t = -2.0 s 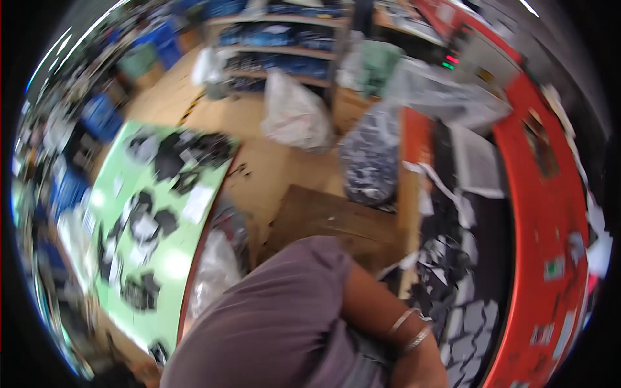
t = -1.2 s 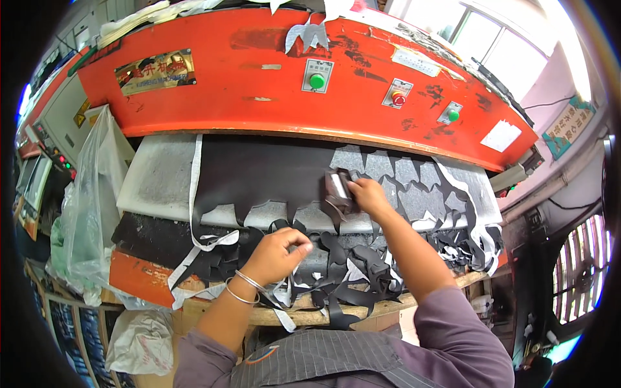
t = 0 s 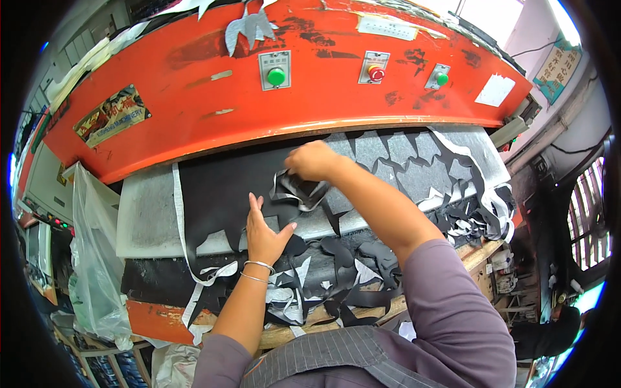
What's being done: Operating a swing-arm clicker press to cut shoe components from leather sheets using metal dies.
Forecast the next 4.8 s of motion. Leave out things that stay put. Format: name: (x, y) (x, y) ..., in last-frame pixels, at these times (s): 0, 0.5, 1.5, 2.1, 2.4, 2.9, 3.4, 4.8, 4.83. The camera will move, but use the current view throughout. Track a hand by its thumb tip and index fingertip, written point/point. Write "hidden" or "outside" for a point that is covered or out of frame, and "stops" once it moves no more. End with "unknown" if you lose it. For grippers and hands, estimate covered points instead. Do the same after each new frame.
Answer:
metal cutting die: (299, 189) (300, 182) (296, 167) (299, 191) (299, 191) (299, 191) (299, 191) (288, 152) (288, 152)
sliding press table with white cutting board: (310, 225) (310, 225) (310, 225) (310, 225) (310, 225) (317, 248) (310, 238) (314, 233) (314, 233)
left hand: (293, 226)/(250, 193) (298, 215)/(274, 189) (297, 200)/(274, 180) (297, 210)/(265, 190) (322, 166)/(312, 176) (332, 337)/(322, 335) (321, 337)/(312, 331) (285, 198)/(265, 179) (286, 192)/(267, 174)
right hand: (294, 175)/(298, 172) (323, 191)/(327, 177) (318, 194)/(323, 169) (363, 154)/(365, 144) (513, 110)/(517, 112) (342, 344)/(341, 326) (337, 339)/(334, 317) (303, 165)/(302, 145) (304, 165)/(305, 144)

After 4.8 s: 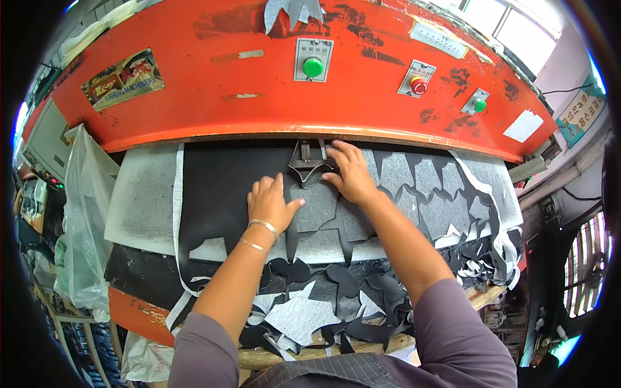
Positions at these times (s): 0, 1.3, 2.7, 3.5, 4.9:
metal cutting die: (310, 161) hidden (322, 149) (286, 258) (268, 194)
left hand: (301, 205)/(282, 182) (367, 163)/(359, 172) (312, 280)/(314, 271) (301, 295)/(281, 278) (268, 229)/(240, 207)
right hand: (325, 178)/(330, 155) (531, 137)/(537, 143) (301, 153)/(324, 145) (293, 274)/(290, 264) (280, 226)/(298, 195)

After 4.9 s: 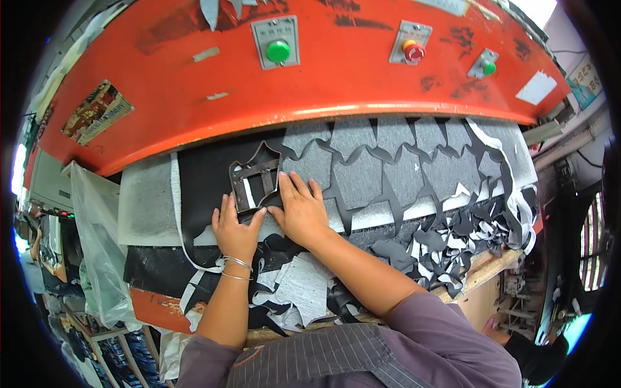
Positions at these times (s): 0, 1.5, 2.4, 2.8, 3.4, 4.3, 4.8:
metal cutting die: (255, 178) (252, 227) (274, 236) (243, 174) (258, 139) hidden hidden
left hand: (262, 212)/(232, 194) (286, 346)/(279, 337) (297, 282)/(257, 226) (271, 298)/(278, 269) (254, 174)/(233, 155) (314, 141)/(307, 133) (263, 309)/(249, 313)
right hand: (273, 208)/(286, 174) (311, 352)/(320, 326) (278, 244)/(286, 238) (271, 199)/(273, 184) (282, 158)/(291, 135) (513, 88)/(511, 91) (529, 177)/(523, 164)

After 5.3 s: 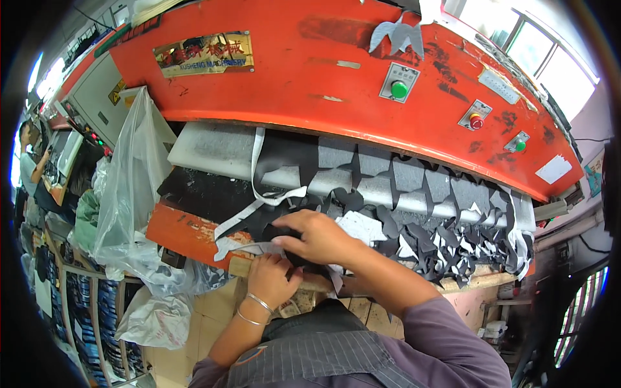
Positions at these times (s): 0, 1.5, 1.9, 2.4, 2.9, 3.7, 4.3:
metal cutting die: hidden (284, 172) (291, 132) (278, 142) (283, 138) (281, 155) hidden
cut leather piece with grey backing: hidden (286, 189) (279, 278) (273, 272) stops
left hand: (298, 271)/(289, 271) (282, 204)/(283, 190) (245, 248)/(249, 237) (268, 174)/(254, 150) (273, 174)/(259, 150) (385, 179)/(380, 167) (299, 291)/(298, 256)
right hand: (283, 236)/(284, 217) (281, 184)/(293, 162) (265, 143)/(296, 133) (294, 167)/(308, 130) (301, 166)/(300, 131) (509, 145)/(513, 144) (413, 281)/(425, 258)

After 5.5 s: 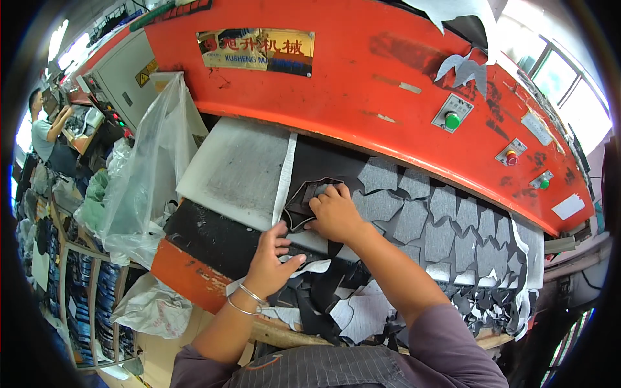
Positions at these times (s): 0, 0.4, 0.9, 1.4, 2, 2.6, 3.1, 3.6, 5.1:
metal cutting die: (310, 201) (314, 251) (334, 161) (337, 161) (343, 158) hidden hidden (334, 189) (454, 305)
sliding press table with white cutting board: (359, 242) (359, 242) (359, 242) (359, 242) (359, 242) (359, 242) (359, 253) (355, 244) (390, 243)
left hand: (302, 259)/(282, 224) (324, 277)/(322, 246) (287, 259)/(265, 252) (313, 184)/(305, 153) (316, 181)/(307, 151) (491, 187)/(474, 190) (310, 338)/(297, 337) (302, 327)/(292, 328) (373, 283)/(374, 271)
right hand: (310, 224)/(320, 202) (323, 278)/(324, 257) (331, 186)/(341, 171) (339, 189)/(364, 167) (343, 184)/(366, 163) (562, 205)/(560, 217) (495, 270)/(503, 249) (341, 269)/(347, 245) (440, 318)/(449, 297)

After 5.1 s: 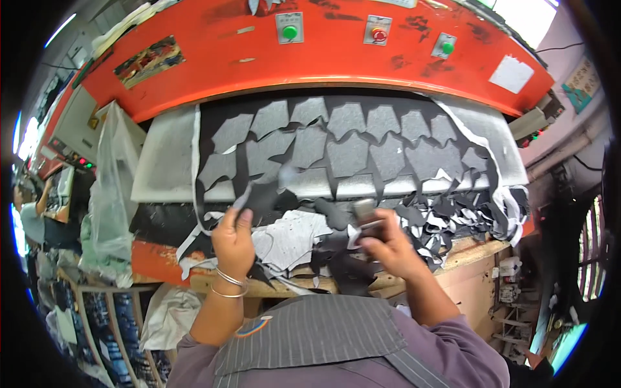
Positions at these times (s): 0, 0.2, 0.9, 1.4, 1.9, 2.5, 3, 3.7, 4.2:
metal cutting die: (367, 223) (402, 228) (399, 245) (392, 252) (416, 247) stops
black leather sheet: (328, 141) (328, 141) (328, 141) (328, 141) (328, 141) (329, 141) (327, 145) (311, 84) (321, 157)
stack of cut leather pieces: (289, 239) (299, 239) (300, 229) (302, 228) (289, 232) (290, 224) (287, 233) outside hidden
left hand: (252, 215)/(252, 203) (287, 251)/(274, 227) (286, 247)/(277, 239) (303, 251)/(285, 235) (316, 253)/(291, 241) (300, 231)/(287, 221) (288, 262)/(279, 247) outside (202, 287)/(198, 281)
right hand: (358, 242)/(362, 215) (401, 236)/(406, 218) (394, 256)/(393, 231) (385, 270)/(378, 245) (384, 234)/(379, 209) (420, 134)/(431, 132) (445, 140)/(447, 137) (342, 124)/(332, 118) (439, 151)/(431, 136)

